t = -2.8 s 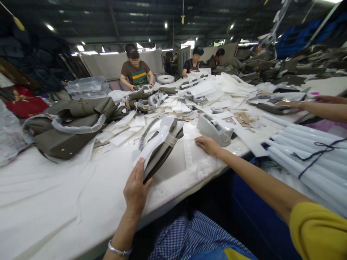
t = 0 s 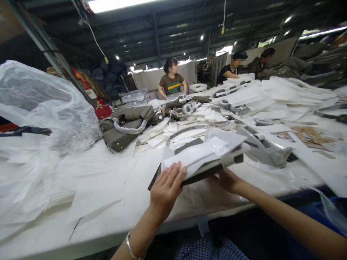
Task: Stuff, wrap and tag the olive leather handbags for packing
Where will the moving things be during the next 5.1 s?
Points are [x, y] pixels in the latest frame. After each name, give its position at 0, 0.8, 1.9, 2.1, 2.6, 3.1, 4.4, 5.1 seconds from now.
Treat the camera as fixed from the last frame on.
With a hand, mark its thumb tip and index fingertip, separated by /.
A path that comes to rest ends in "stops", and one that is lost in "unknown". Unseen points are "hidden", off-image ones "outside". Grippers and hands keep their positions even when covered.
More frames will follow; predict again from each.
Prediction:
olive leather handbag with white wrapping: [200, 157] [200, 178] [213, 176] [212, 176] [209, 178] [207, 180] [212, 178] [211, 177]
translucent white wrapping strip: [202, 222] [184, 158] [190, 178] [196, 196] [198, 198] [199, 193] stops
left hand: [180, 180]/[185, 168] [195, 200]/[202, 191] [202, 204]/[205, 190] [200, 205]/[201, 194] [196, 205]/[196, 192] [198, 206]/[198, 192] [200, 203]/[198, 186] [198, 201]/[198, 185]
right hand: [209, 181]/[205, 180] [179, 153]/[181, 152] [193, 182]/[186, 184] [201, 193]/[190, 192] [209, 209]/[197, 206] [192, 168]/[191, 168] [208, 223]/[202, 224] [210, 204]/[201, 202]

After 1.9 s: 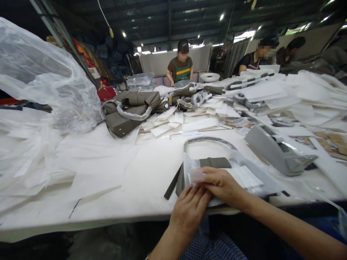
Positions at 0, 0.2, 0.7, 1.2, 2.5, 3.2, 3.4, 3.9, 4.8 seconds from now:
olive leather handbag with white wrapping: [222, 177] [221, 177] [218, 178] [215, 180] [220, 179] stops
translucent white wrapping strip: [196, 176] [201, 196] [203, 198] [204, 191] [202, 195] [202, 193] [202, 192] [201, 192] [209, 227]
left hand: [206, 204]/[211, 190] [204, 205]/[207, 194] [199, 204]/[201, 191] [202, 205]/[204, 191] [203, 202]/[204, 185] [202, 199]/[204, 184] [199, 201]/[203, 184] [200, 197]/[203, 184] [198, 197]/[205, 185]
right hand: [200, 181]/[192, 182] [207, 193]/[196, 192] [215, 211]/[202, 208] [198, 164]/[196, 164] [210, 223]/[204, 223] [216, 206]/[207, 203] [212, 205]/[206, 204] [217, 211]/[207, 210] [220, 233]/[208, 233]

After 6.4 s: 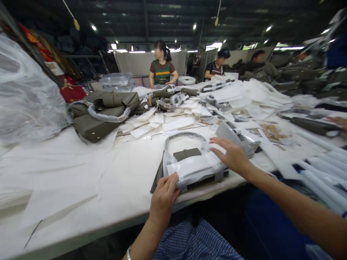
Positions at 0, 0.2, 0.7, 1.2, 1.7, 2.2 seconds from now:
right hand: [213, 148]/[210, 143] [245, 135]/[246, 136] [255, 126]/[249, 131] [275, 151]/[268, 154] [269, 150]/[269, 154] [276, 155]/[273, 155]

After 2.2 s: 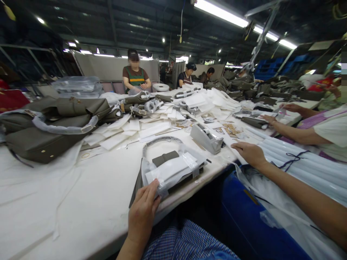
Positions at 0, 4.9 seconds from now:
olive leather handbag with white wrapping: [170, 170] [171, 162]
translucent white wrapping strip: [159, 183] [147, 178]
left hand: [157, 194]/[159, 182] [137, 170]/[128, 164]

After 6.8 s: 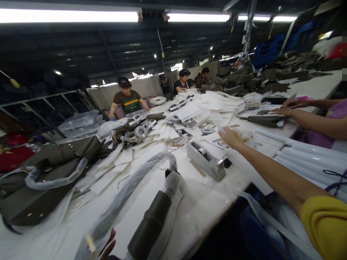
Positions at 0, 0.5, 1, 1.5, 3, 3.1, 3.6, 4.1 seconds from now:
coiled shoulder strap in white wrap: [208, 130] [205, 133] [205, 127] [164, 227] [119, 253] [120, 248] [109, 227] [108, 221]
brown cardboard tag: hidden hidden hidden hidden outside [160, 253] [159, 216] [194, 184]
right hand: [220, 133]/[221, 132] [202, 132]/[206, 131] [210, 137]/[205, 131] [186, 240]/[165, 250] outside outside [173, 224]/[177, 229] [212, 191]/[201, 184]

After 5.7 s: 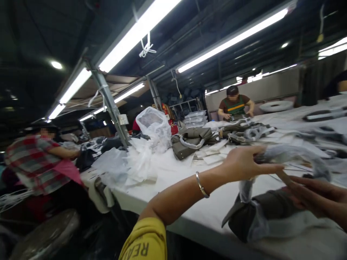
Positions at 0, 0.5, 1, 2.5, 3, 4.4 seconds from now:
olive leather handbag with white wrapping: [268, 211] [266, 212] [268, 212] [280, 210] [279, 210] [288, 201]
coiled shoulder strap in white wrap: [277, 155] [283, 159] [296, 158] [303, 157] [302, 161] [273, 158]
brown cardboard tag: hidden hidden hidden [286, 157] [282, 159] [274, 158]
left hand: [287, 170]/[278, 158] [287, 171]/[275, 156] [286, 170]/[281, 154] [292, 158]/[284, 156] [275, 160]/[280, 161] [283, 162]/[271, 156]

